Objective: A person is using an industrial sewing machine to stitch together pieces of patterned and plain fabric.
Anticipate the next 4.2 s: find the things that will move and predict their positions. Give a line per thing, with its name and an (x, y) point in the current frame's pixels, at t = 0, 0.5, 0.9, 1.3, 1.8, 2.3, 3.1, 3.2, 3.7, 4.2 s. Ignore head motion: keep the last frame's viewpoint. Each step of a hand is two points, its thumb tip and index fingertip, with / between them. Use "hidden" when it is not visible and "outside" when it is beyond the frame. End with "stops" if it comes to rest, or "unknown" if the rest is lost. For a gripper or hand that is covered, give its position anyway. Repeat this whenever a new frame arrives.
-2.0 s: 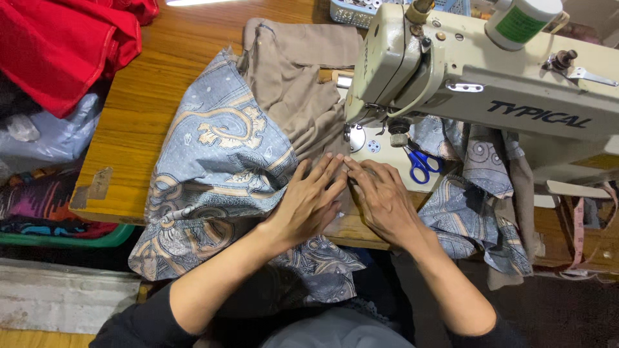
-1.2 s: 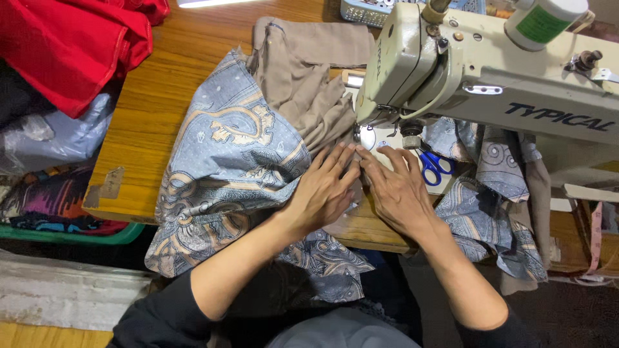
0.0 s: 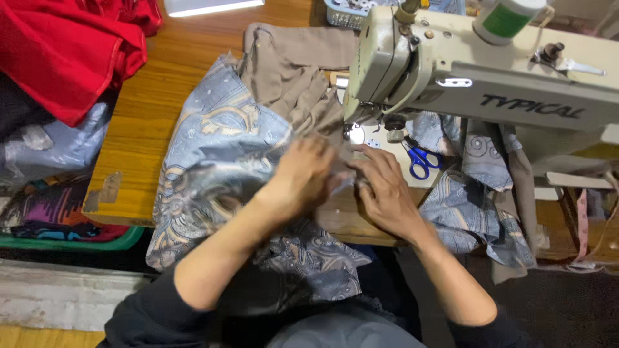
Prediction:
blue patterned and taupe garment: (250, 159) (266, 171) (272, 174) (273, 175) (272, 175) (269, 173) (269, 173) (270, 172) (270, 170) (266, 167)
left hand: (341, 180)/(332, 153) (342, 244)/(329, 244) (353, 260)/(343, 257) (349, 251)/(348, 255) (349, 248)/(347, 243) (337, 248)/(335, 247) (343, 248)/(338, 248) (345, 247)/(341, 246) (341, 249)/(340, 242) (358, 223)/(353, 181)
right hand: (362, 178)/(350, 167) (362, 191)/(353, 182) (363, 206)/(358, 200) (362, 183)/(356, 175) (354, 168)/(354, 165) (352, 168)/(356, 167) (372, 181)/(356, 173) (374, 182)/(357, 173) (372, 185)/(355, 174) (362, 184)/(354, 178)

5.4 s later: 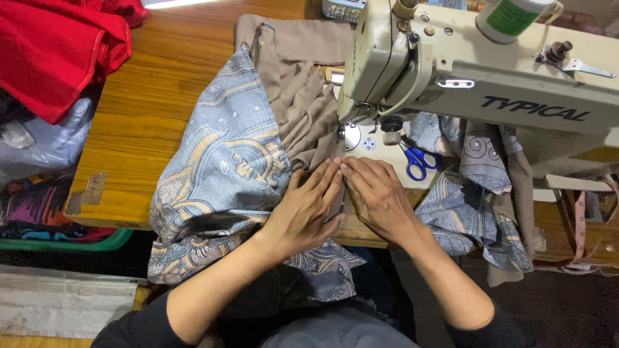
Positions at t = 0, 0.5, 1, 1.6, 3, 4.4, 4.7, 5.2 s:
left hand: (343, 217)/(340, 175) (343, 211)/(343, 167) (342, 204)/(342, 160) (343, 196)/(343, 153) (323, 201)/(315, 209) (342, 204)/(342, 201) (343, 205)/(341, 202) (335, 206)/(339, 205)
right hand: (354, 182)/(341, 172) (352, 177)/(341, 162) (348, 173)/(342, 154) (350, 169)/(345, 149) (346, 174)/(337, 173) (348, 162)/(345, 161) (345, 162)/(344, 162) (359, 179)/(349, 175)

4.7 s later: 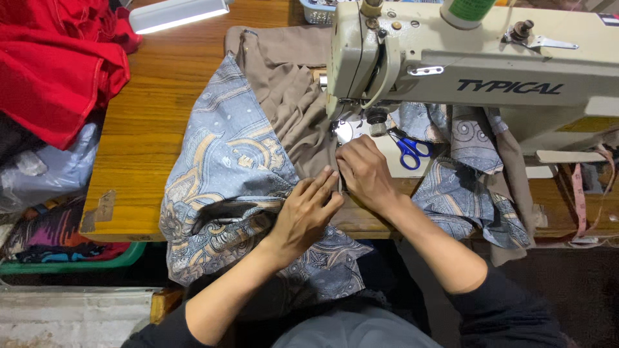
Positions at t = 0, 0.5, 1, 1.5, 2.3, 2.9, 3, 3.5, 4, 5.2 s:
blue patterned and taupe garment: (251, 168) (250, 169) (248, 164) (248, 163) (247, 163) (247, 163) (246, 163) (247, 163) (248, 167) (263, 173)
left hand: (340, 199)/(337, 196) (332, 201)/(336, 200) (331, 202)/(336, 197) (337, 201)/(335, 194) (337, 188)/(335, 182) (339, 177)/(335, 172) (339, 177)/(335, 171) (334, 181)/(336, 169) (336, 171)/(333, 164) (325, 194)/(331, 187)
right hand: (338, 158)/(337, 159) (353, 173)/(343, 171) (343, 183)/(339, 177) (348, 178)/(340, 173) (354, 171)/(344, 169) (364, 169)/(349, 168) (364, 169)/(349, 169) (362, 170)/(348, 169) (356, 170)/(344, 162) (339, 203)/(336, 203)

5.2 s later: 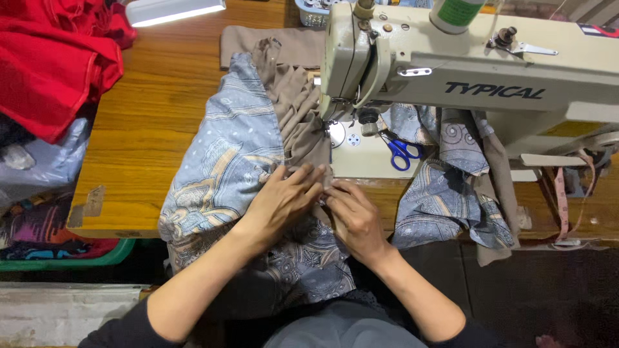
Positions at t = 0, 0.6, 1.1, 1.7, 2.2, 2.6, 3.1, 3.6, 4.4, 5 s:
left hand: (312, 194)/(319, 187) (319, 172)/(319, 161) (318, 190)/(327, 181) (309, 188)/(329, 168) (312, 176)/(325, 163) (315, 178)/(325, 166) (312, 173)/(328, 158) (313, 170)/(330, 155) (311, 162)/(329, 144) (309, 163)/(328, 144)
right hand: (326, 203)/(323, 203) (328, 195)/(319, 193) (332, 202)/(326, 201) (325, 200)/(319, 199) (325, 190)/(320, 189) (326, 186)/(321, 188) (326, 181)/(320, 180) (326, 174)/(323, 175) (328, 168)/(325, 168) (380, 153)/(380, 144)

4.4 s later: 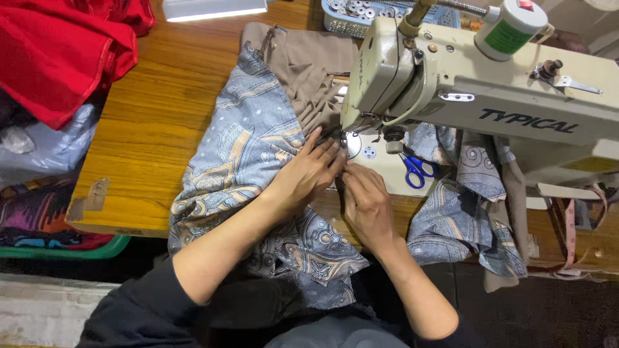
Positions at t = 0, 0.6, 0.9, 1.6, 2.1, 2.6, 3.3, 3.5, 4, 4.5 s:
blue patterned and taupe garment: (265, 166) (264, 165) (262, 163) (262, 164) (264, 163) (269, 169) (270, 181) (269, 180) (266, 172) (264, 168)
left hand: (325, 171)/(345, 154) (323, 172)/(344, 154) (324, 168)/(342, 154) (325, 162)/(340, 151) (325, 160)/(341, 149) (327, 195)/(327, 170) (294, 209)/(297, 214) (329, 203)/(343, 190) (328, 237)/(343, 173) (330, 228)/(345, 163)
right hand: (345, 181)/(341, 179) (397, 169)/(399, 159) (396, 170)/(398, 161) (396, 172)/(397, 162) (397, 171)/(397, 160) (346, 169)/(340, 147) (334, 211)/(342, 214) (340, 213)/(342, 214) (329, 225)/(330, 220) (334, 211)/(328, 208)

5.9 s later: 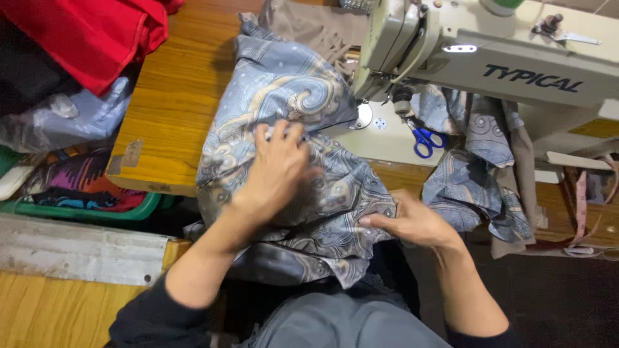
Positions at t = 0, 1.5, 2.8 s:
blue patterned and taupe garment: (285, 150) (281, 140) (262, 151)
left hand: (320, 174)/(303, 157) (316, 138)/(326, 131) (351, 141)/(342, 151)
right hand: (361, 220)/(355, 210) (389, 188)/(365, 178) (302, 232)/(285, 221)

